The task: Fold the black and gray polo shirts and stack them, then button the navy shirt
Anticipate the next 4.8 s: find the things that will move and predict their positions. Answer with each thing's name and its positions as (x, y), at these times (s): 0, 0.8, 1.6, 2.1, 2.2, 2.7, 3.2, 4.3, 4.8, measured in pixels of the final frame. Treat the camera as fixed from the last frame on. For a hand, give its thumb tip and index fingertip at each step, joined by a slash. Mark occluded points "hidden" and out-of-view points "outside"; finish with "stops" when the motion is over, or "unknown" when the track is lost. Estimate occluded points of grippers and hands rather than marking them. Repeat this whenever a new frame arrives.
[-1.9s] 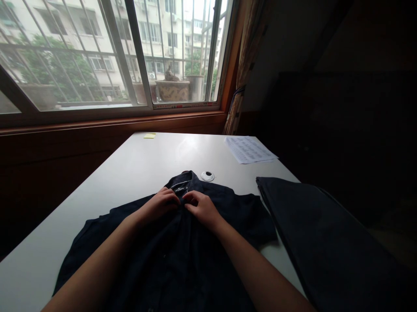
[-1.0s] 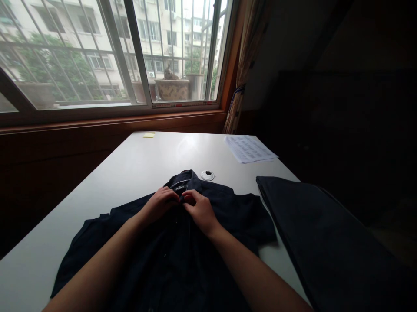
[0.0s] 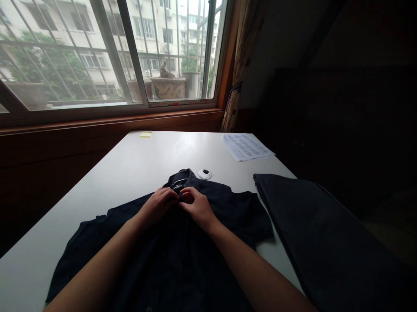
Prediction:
right hand: (180, 204)/(180, 193) (178, 202)/(181, 194) (180, 202)/(183, 196) (180, 203)/(183, 197) (180, 203)/(183, 197) (183, 196)/(180, 196) (180, 200)/(177, 196) (181, 196)/(178, 198) (184, 194)/(186, 201)

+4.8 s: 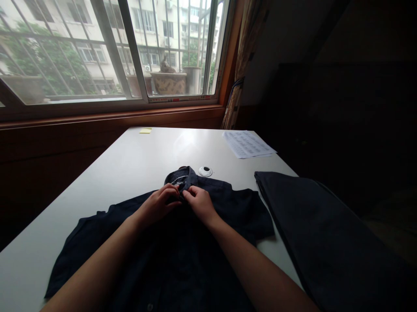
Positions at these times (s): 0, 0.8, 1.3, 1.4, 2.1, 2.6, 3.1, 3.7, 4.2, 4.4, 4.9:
left hand: (179, 203)/(178, 197) (171, 195)/(177, 188) (169, 198)/(174, 195) (171, 196)/(174, 194) (177, 194)/(177, 191) (182, 198)/(182, 194) (183, 201)/(184, 195) (184, 204)/(185, 195) (181, 204)/(184, 192) (181, 204)/(184, 191) (183, 198)/(181, 191)
right hand: (184, 191)/(186, 198) (206, 179)/(205, 183) (197, 186)/(201, 174) (198, 186)/(199, 173) (187, 191)/(187, 186) (188, 200)/(191, 191) (190, 202)/(188, 193) (198, 197)/(195, 189) (188, 205)/(182, 197) (188, 205)/(183, 196) (190, 197)/(192, 189)

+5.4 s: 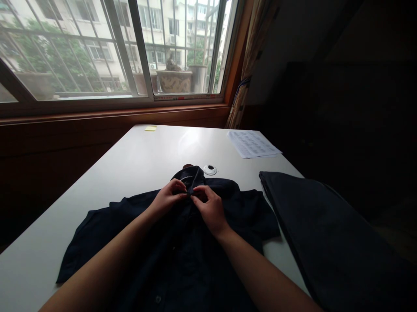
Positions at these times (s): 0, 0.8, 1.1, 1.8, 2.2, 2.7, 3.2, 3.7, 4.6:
left hand: (188, 195)/(185, 189) (187, 195)/(184, 190) (187, 195)/(185, 191) (187, 200)/(192, 195) (186, 198)/(187, 194) (189, 197)/(188, 192) (189, 198)/(188, 190) (189, 197)/(186, 191) (189, 197)/(188, 194)
right hand: (193, 196)/(193, 191) (191, 197)/(193, 189) (191, 197)/(193, 188) (191, 200)/(194, 189) (193, 197)/(196, 186) (194, 192)/(200, 185) (195, 190)/(200, 184) (198, 193)/(201, 184) (194, 193)/(194, 187)

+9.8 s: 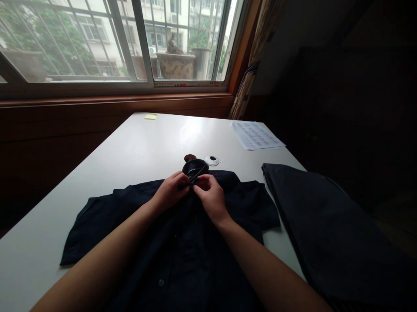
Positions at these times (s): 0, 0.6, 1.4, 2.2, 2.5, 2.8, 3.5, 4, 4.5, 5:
left hand: (188, 187)/(189, 185) (189, 186)/(189, 184) (186, 184)/(190, 183) (187, 185)/(189, 184) (188, 183)/(189, 183) (189, 183)/(190, 183) (188, 184)/(191, 183) (188, 184)/(191, 183) (186, 186)/(192, 176) (171, 175)/(178, 171)
right hand: (195, 186)/(198, 178) (195, 187)/(194, 180) (195, 184)/(192, 181) (194, 185)/(191, 184) (194, 184)/(190, 181) (194, 185)/(191, 180) stops

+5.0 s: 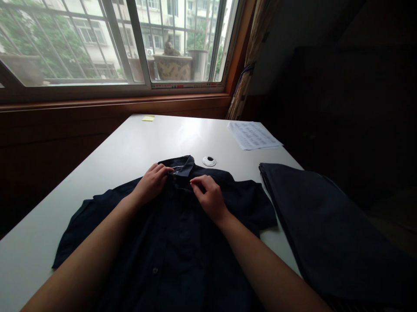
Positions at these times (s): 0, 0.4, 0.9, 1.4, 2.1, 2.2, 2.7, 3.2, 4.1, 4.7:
left hand: (167, 176)/(175, 172) (169, 176)/(172, 170) (169, 175)/(168, 172) (168, 174)/(168, 172) (168, 169)/(169, 169) (168, 165)/(169, 167) (169, 202)/(172, 200) (169, 202)/(172, 202) (175, 200)/(175, 200) (180, 198)/(174, 196)
right hand: (194, 185)/(189, 184) (180, 201)/(177, 197) (178, 208)/(185, 193) (184, 225)/(183, 211) (182, 222)/(189, 224) (178, 209)/(184, 211) (178, 205)/(183, 201) (182, 202)/(183, 200) (180, 197)/(177, 198) (185, 193)/(183, 193)

